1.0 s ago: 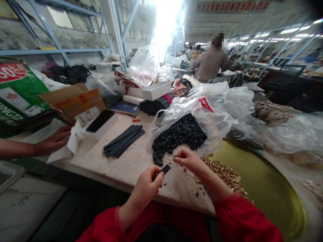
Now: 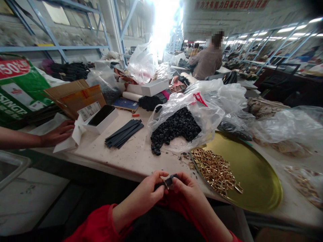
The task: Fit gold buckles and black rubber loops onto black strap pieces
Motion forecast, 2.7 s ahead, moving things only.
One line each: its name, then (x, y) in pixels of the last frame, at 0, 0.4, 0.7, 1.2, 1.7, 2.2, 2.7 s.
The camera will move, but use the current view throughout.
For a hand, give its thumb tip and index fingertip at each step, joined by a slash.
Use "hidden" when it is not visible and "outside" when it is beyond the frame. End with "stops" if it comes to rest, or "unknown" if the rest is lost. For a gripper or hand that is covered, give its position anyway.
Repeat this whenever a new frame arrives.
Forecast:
black strap piece: (170, 180) (168, 181) (168, 187) (169, 202) (169, 202) (168, 200) (166, 176)
gold buckle: (165, 183) (167, 181) (170, 185) (172, 197) (180, 195) (180, 196) (174, 174)
left hand: (166, 187)/(171, 180) (164, 182)/(162, 181) (166, 185)/(162, 186) (170, 198)/(165, 197) (171, 208)/(169, 205) (173, 204)/(171, 202) (166, 179)/(167, 188)
right hand: (172, 180)/(172, 182) (181, 174)/(171, 182) (171, 183)/(169, 184) (170, 209)/(171, 201) (170, 196)/(176, 196) (173, 192)/(172, 196) (169, 174)/(167, 176)

